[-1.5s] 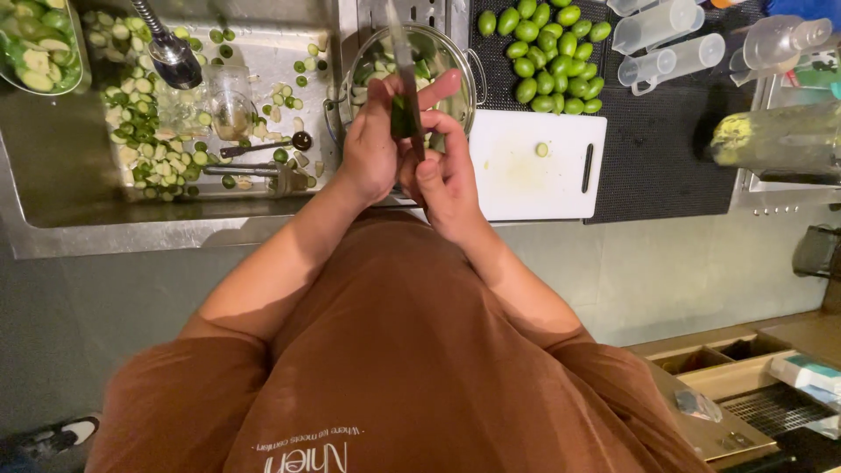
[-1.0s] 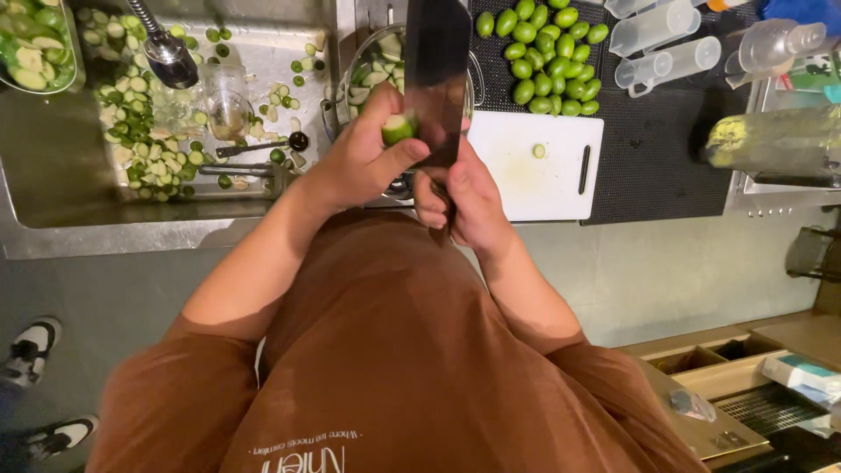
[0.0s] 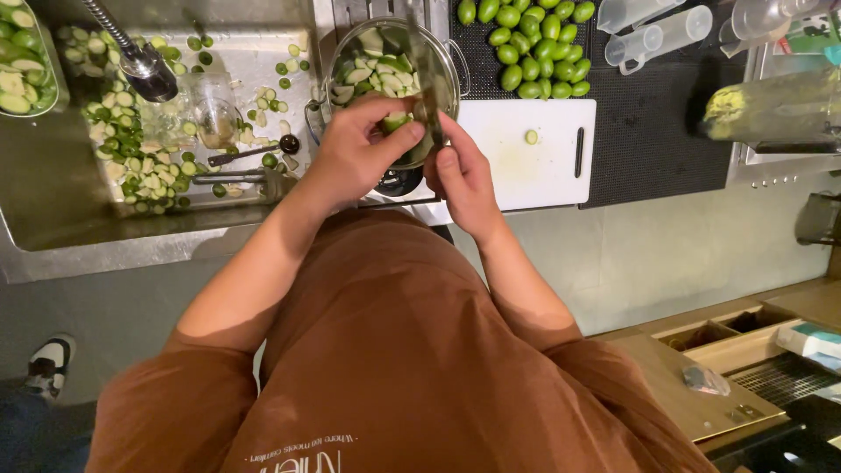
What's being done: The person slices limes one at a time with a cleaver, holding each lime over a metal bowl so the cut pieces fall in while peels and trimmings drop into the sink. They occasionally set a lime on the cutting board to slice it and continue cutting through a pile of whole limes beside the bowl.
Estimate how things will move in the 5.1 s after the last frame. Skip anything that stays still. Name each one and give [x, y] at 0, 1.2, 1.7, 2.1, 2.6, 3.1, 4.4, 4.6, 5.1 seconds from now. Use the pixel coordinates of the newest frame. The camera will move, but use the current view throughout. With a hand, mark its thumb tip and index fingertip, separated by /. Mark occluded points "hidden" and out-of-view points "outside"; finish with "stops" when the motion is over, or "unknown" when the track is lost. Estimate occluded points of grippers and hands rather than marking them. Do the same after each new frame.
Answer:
steel cleaver: [427, 81] [396, 104] [429, 94] [415, 98] [413, 101] [418, 101] [316, 62] [309, 59] [285, 48]
partly cut green lime: [397, 122] [396, 111] [397, 118] [395, 116] [393, 118] [392, 118] [326, 100] [315, 105] hidden
left hand: [416, 131]/[418, 108] [400, 122]/[395, 87] [380, 96]/[394, 98] [365, 89]/[412, 112] [359, 87]/[415, 115] [372, 119]/[404, 115] [344, 86]/[366, 81] [327, 91]/[351, 89] [306, 83]/[326, 73]
right hand: [442, 151]/[432, 114] [425, 166]/[420, 116] [453, 168]/[414, 144] [440, 177]/[409, 133] [436, 182]/[409, 132] [437, 186]/[422, 122] [348, 135]/[342, 120] [344, 138]/[344, 111] [334, 128]/[330, 98]

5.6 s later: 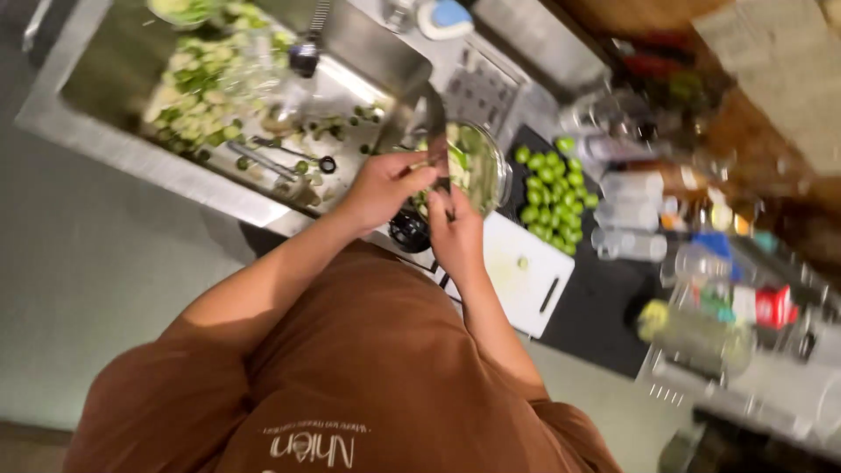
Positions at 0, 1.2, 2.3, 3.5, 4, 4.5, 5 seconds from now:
steel cleaver: [438, 142] [493, 162] [452, 182] [438, 175] [442, 161] [460, 148] [419, 170]
partly cut green lime: hidden [449, 198] [461, 182] [458, 184] [448, 185] [458, 186] [458, 178]
left hand: [431, 171]/[442, 164] [447, 183]/[450, 177] [450, 197]/[461, 165] [446, 194]/[463, 170] [438, 192]/[452, 165] [454, 190]/[460, 170] [441, 193]/[444, 191]
right hand: [434, 193]/[437, 178] [463, 193]/[476, 178] [482, 233]/[482, 183] [470, 234]/[475, 179] [472, 228]/[472, 174] [472, 226]/[471, 184] [449, 227]/[470, 176]

